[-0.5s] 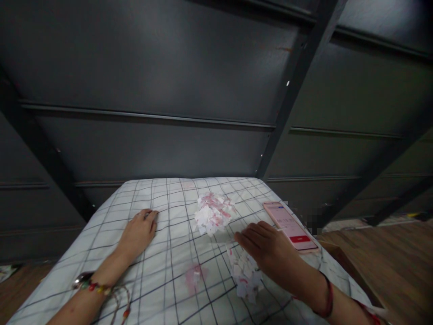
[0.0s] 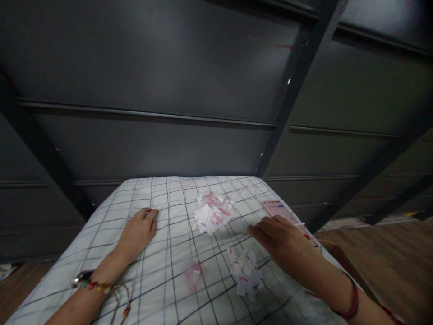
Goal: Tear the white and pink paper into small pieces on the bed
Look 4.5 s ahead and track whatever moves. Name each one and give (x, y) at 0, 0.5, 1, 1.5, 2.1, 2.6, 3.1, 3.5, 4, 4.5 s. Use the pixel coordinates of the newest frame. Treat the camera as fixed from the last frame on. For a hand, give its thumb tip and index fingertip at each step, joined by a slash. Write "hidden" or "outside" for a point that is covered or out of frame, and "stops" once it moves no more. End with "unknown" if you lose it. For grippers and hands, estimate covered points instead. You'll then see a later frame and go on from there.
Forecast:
thin white stick tool: (258, 234) (260, 234) (248, 235) (239, 237) (234, 249) (241, 244) (240, 252) (262, 243) (243, 216) (243, 219)
right hand: (262, 231)/(249, 233) (262, 230)/(252, 234) (245, 235)/(236, 234) (241, 239)/(231, 238) (230, 248)/(223, 251) (243, 248)/(233, 246) (241, 256)/(230, 255) (260, 245)/(253, 249) (237, 220)/(231, 221) (239, 224)/(232, 223)

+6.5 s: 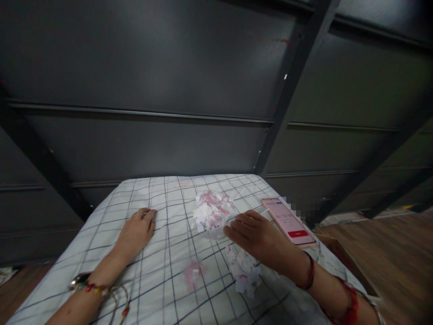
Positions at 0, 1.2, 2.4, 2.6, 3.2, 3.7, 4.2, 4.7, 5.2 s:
thin white stick tool: (236, 226) (244, 219) (243, 230) (244, 224) (243, 232) (239, 235) (238, 225) (228, 218) (233, 218)
right hand: (233, 232)/(226, 232) (236, 226)/(232, 225) (237, 237)/(232, 237) (238, 229)/(233, 230) (239, 236)/(233, 236) (237, 240)/(229, 239) (234, 232)/(227, 231) (219, 222)/(220, 229) (228, 222)/(225, 227)

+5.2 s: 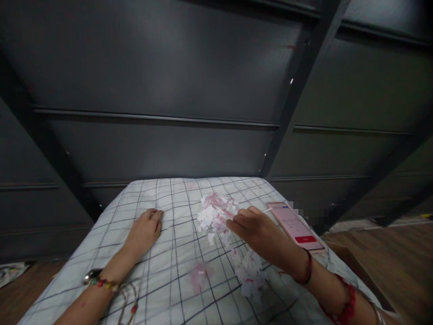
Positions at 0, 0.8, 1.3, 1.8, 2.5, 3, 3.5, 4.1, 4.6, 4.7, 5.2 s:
thin white stick tool: (240, 220) (237, 225) (247, 231) (238, 227) (263, 232) (262, 234) (261, 236) (264, 228) (259, 232) (263, 229) (274, 236)
right hand: (235, 225)/(232, 229) (234, 232)/(225, 230) (245, 235)/(236, 235) (236, 233)/(229, 233) (264, 234)/(253, 235) (262, 236)/(254, 237) (261, 237)/(252, 239) (266, 229)/(255, 230) (259, 236)/(250, 237) (262, 234)/(253, 233) (278, 237)/(268, 240)

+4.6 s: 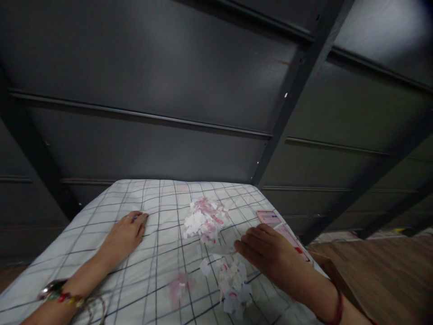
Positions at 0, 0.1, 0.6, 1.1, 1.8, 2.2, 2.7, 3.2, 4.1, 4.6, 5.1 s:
thin white stick tool: (246, 243) (250, 240) (261, 248) (261, 238) (257, 242) (254, 251) (248, 247) (247, 243) (255, 246) (243, 250) (261, 246)
right hand: (245, 248)/(237, 248) (249, 246)/(241, 243) (266, 250)/(255, 252) (263, 240)/(253, 240) (258, 243)/(249, 243) (259, 256)/(247, 255) (249, 249)/(239, 248) (247, 247)/(237, 244) (260, 248)/(246, 249) (239, 253)/(232, 253) (262, 246)/(250, 251)

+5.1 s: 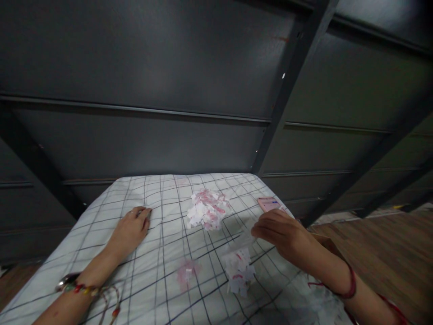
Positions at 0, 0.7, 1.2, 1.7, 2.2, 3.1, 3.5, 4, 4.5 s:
thin white stick tool: (259, 230) (252, 220) (246, 230) (241, 232) (244, 224) (239, 222) (234, 220) (233, 225) (227, 227)
right hand: (260, 230)/(249, 236) (255, 224)/(243, 224) (248, 234)/(238, 232) (240, 239)/(230, 236) (244, 229)/(234, 226) (238, 226)/(229, 223) (233, 227)/(224, 224) (233, 230)/(223, 228) (225, 232)/(217, 230)

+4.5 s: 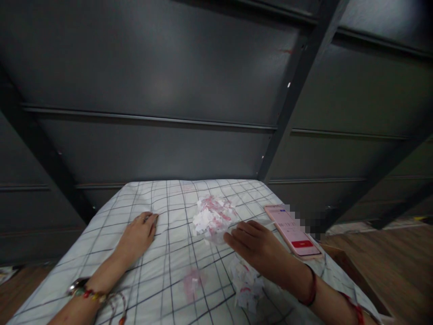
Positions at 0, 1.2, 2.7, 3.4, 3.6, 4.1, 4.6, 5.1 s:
thin white stick tool: (236, 236) (255, 240) (260, 230) (257, 224) (264, 230) (260, 221) (257, 220) (258, 227)
right hand: (234, 241)/(225, 239) (253, 242)/(244, 242) (261, 233)/(251, 235) (263, 226)/(251, 229) (266, 231)/(253, 233) (265, 225)/(250, 227) (259, 226)/(247, 227) (257, 231)/(249, 233)

